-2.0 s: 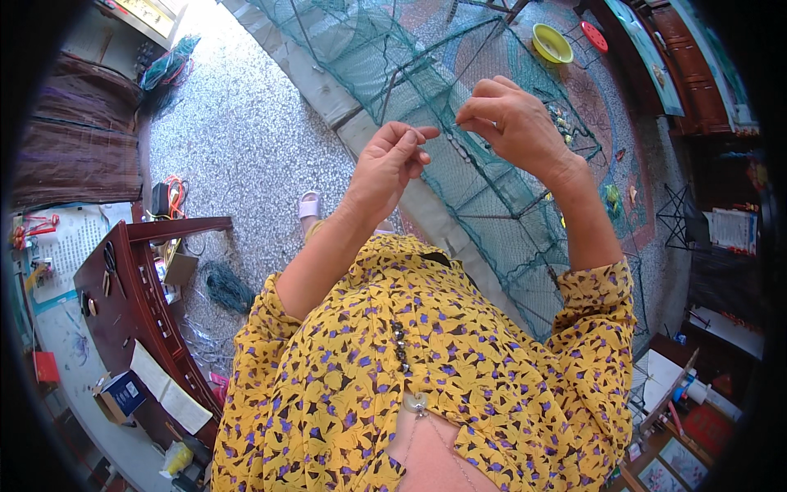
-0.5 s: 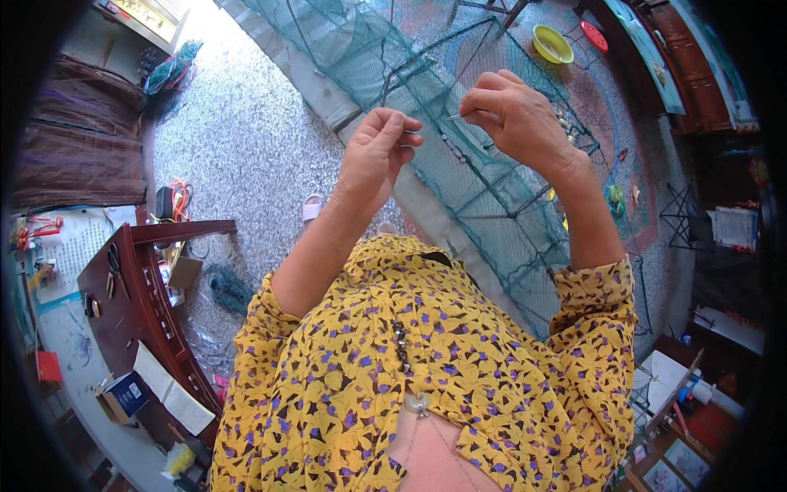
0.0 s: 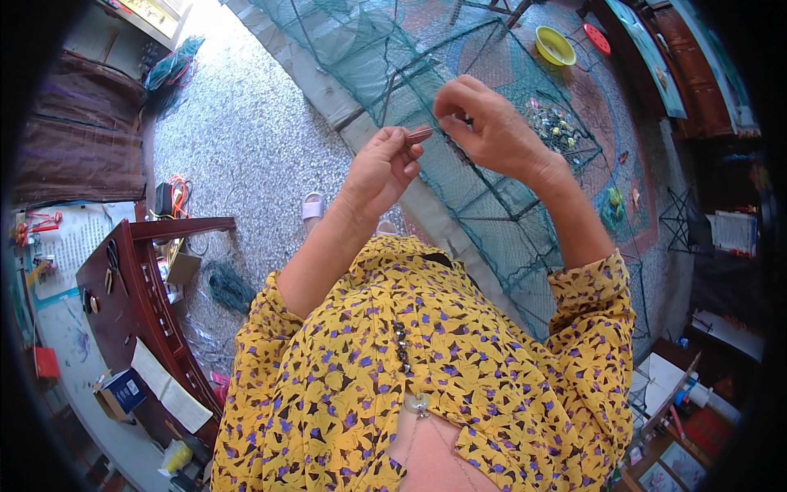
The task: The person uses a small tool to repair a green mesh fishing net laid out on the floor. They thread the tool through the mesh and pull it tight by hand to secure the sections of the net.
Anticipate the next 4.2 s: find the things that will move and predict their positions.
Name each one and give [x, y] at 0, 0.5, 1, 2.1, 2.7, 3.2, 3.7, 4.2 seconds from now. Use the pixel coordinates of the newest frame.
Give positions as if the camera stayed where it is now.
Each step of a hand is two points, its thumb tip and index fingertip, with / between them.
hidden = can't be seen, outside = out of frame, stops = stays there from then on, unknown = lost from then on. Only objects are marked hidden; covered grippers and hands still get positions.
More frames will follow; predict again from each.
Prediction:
thin metal netting needle: [433, 127] [411, 127] [384, 129] [410, 118] hidden hidden [439, 102] [402, 114]
left hand: [399, 129]/[405, 133] [429, 129]/[428, 126] [390, 106]/[403, 112] [390, 121]/[392, 123] [429, 137]/[430, 125] [366, 95]/[377, 103] [378, 106]/[385, 116] [387, 112]/[391, 116]
right hand: [445, 129]/[441, 119] [383, 86]/[388, 78] [504, 82]/[507, 79] [416, 125]/[418, 113] outside [493, 70]/[489, 63] [451, 103]/[452, 99] [412, 115]/[419, 105]

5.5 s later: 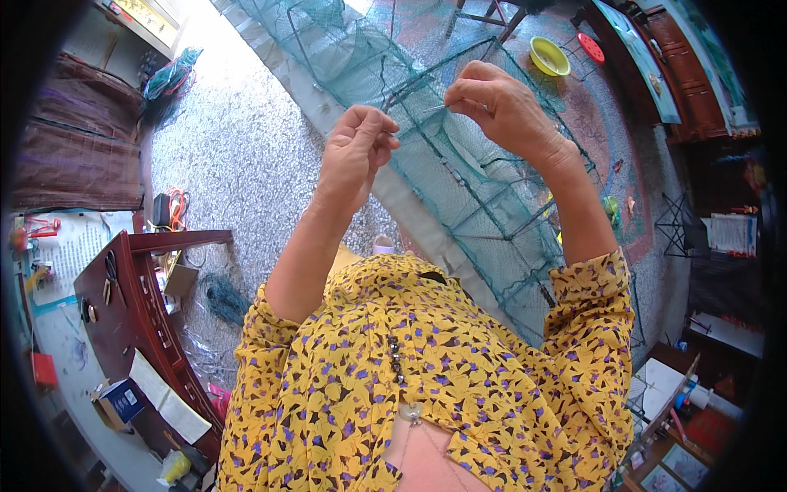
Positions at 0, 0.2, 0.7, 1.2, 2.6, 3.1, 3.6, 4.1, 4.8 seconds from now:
thin metal netting needle: [443, 108] [433, 116] [414, 119] hidden [422, 109] [390, 115] hidden hidden [424, 97]
left hand: [369, 112]/[378, 119] [375, 117]/[382, 125] [371, 124]/[376, 129] [395, 126]/[393, 113] [368, 110]/[376, 119] [374, 116]/[378, 121] [429, 136]/[420, 109] [359, 94]/[375, 97] [361, 109]/[371, 113]
right hand: [454, 102]/[455, 101] [446, 110]/[446, 109] [411, 124]/[416, 112] [368, 123]/[376, 111] [433, 104]/[435, 101] [396, 120]/[400, 110] [377, 89]/[384, 73] [470, 44]/[476, 35] [421, 101]/[420, 95]

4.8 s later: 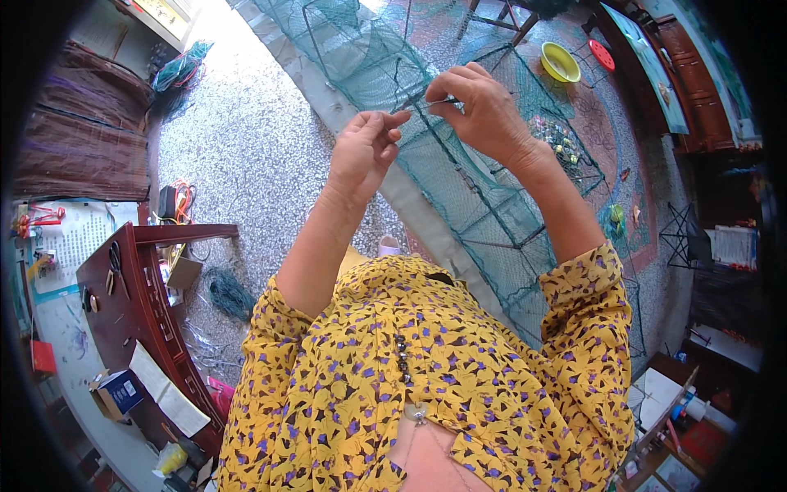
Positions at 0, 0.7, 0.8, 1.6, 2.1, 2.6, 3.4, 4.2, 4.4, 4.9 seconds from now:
thin metal netting needle: [439, 102] hidden hidden [445, 95] [432, 97] [338, 125] [495, 89] [448, 99] [430, 99] [496, 78]
left hand: [376, 111]/[386, 115] [400, 118]/[390, 96] [412, 120]/[401, 96] [369, 91]/[378, 94] [383, 102]/[390, 106] [383, 106]/[387, 98] [366, 95]/[378, 105] [378, 90]/[384, 98] [379, 90]/[385, 98] [407, 95]/[408, 96]
right hand: [436, 106]/[435, 100] [341, 114]/[342, 109] [329, 74]/[337, 69] [456, 95]/[457, 94] [429, 102]/[428, 93] [363, 120]/[360, 113] [514, 73]/[520, 77] [457, 99]/[459, 96] [437, 103]/[437, 91] [405, 101]/[406, 93]

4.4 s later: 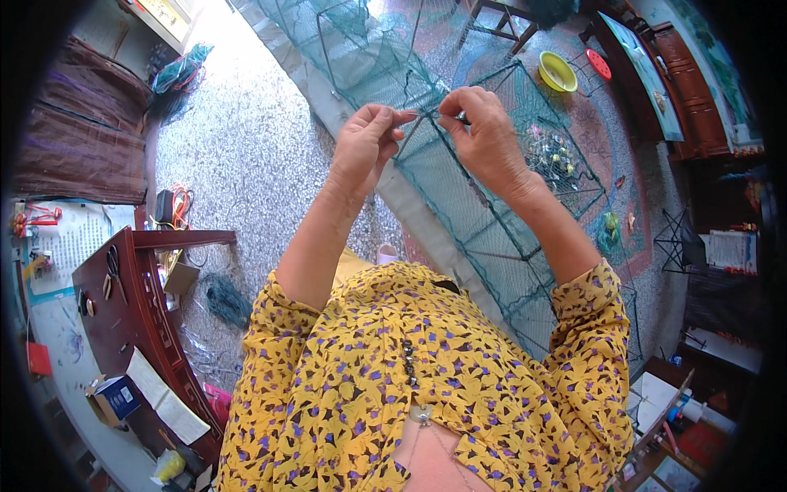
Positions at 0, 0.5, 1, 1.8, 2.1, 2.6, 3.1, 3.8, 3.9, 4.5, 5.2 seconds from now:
thin metal netting needle: [437, 116] [503, 102] [641, 95] [477, 121] [465, 120] [427, 127] [481, 44] [456, 87] [454, 92] [422, 101] [540, 10]
left hand: [386, 105]/[392, 113] [413, 110]/[414, 111] [503, 172]/[509, 161] [436, 96]/[436, 107] [437, 101]/[434, 114] [414, 109]/[416, 120] [450, 132]/[454, 127] [409, 63]/[413, 73] [411, 70]/[413, 81] [399, 89]/[404, 98] [437, 94]/[444, 103]
right hand: [443, 119]/[443, 108] [413, 117]/[415, 110] [703, 71]/[679, 54] [496, 126]/[500, 126] [484, 123]/[489, 122] [436, 135]/[443, 124] [487, 12]/[483, 0] [475, 81]/[478, 83] [474, 87]/[477, 90] [427, 109]/[434, 99] outside

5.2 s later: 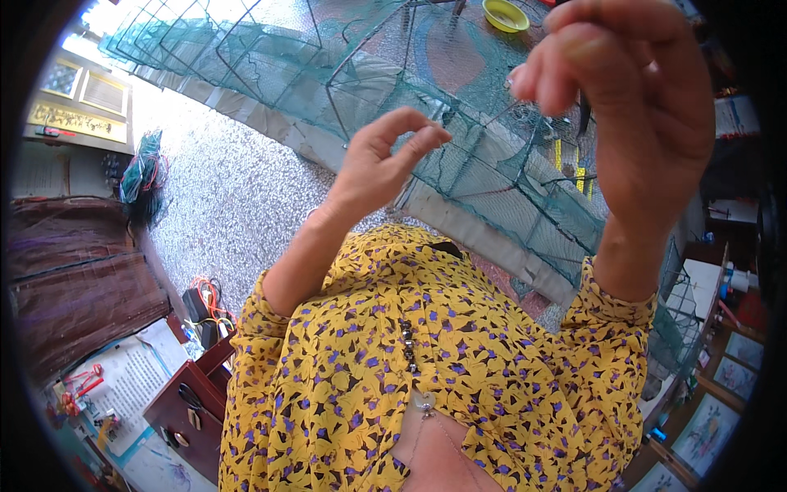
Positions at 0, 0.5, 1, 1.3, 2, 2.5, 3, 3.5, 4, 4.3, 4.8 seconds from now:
thin metal netting needle: [583, 111] [625, 255] [627, 328] [608, 305] [537, 211] [587, 218] [667, 232] hidden [575, 233] [592, 227] [645, 231]
left hand: [432, 135]/[440, 138] [484, 164]/[471, 180] [551, 216]/[533, 216] [574, 186]/[560, 192] [550, 180]/[538, 177] [553, 161]/[543, 168] [531, 198]/[531, 199] [540, 230]/[545, 229] [546, 207]/[548, 208] [500, 236]/[518, 232] [400, 190]/[407, 179]
right hand: [564, 52]/[559, 31] [636, 243]/[635, 250] [622, 340]/[619, 343] [603, 316]/[603, 309] [530, 222]/[536, 220] [542, 188]/[545, 191] [561, 251]/[593, 254] [746, 293]/[736, 288] [542, 233]/[550, 230] [596, 228]/[593, 228] [662, 196]/[654, 191]

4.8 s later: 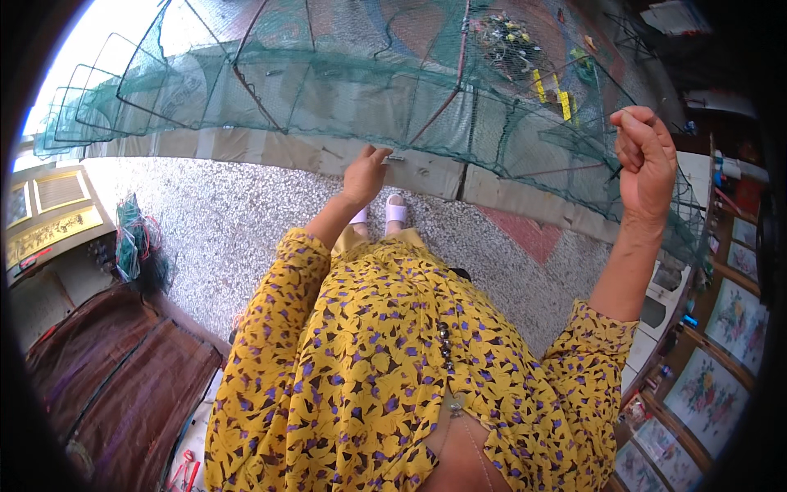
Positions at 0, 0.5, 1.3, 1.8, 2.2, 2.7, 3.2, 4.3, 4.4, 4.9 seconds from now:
thin metal netting needle: [619, 154] [591, 147] [572, 109] [567, 107] [562, 94] [596, 130] [629, 174] hidden hidden hidden
small silver metal piece: [393, 159] [377, 189] [479, 118] [489, 133] [488, 130] [481, 141] [484, 145] [486, 135] [486, 134] hidden
left hand: [383, 165]/[386, 153] [389, 193]/[385, 186] [489, 125]/[492, 119] [493, 135]/[497, 130] [497, 138]/[499, 134] [484, 143]/[485, 138] [485, 145]/[487, 140] [504, 155]/[510, 143] [488, 141]/[489, 132] [500, 143]/[504, 137]
right hand: [628, 117]/[619, 113] [584, 146]/[584, 142] [546, 100]/[560, 102] [544, 96]/[556, 101] [537, 94]/[550, 98] [539, 144]/[555, 133] [669, 114]/[649, 103] [625, 117]/[579, 124] [513, 230]/[453, 233] [727, 143]/[705, 183]

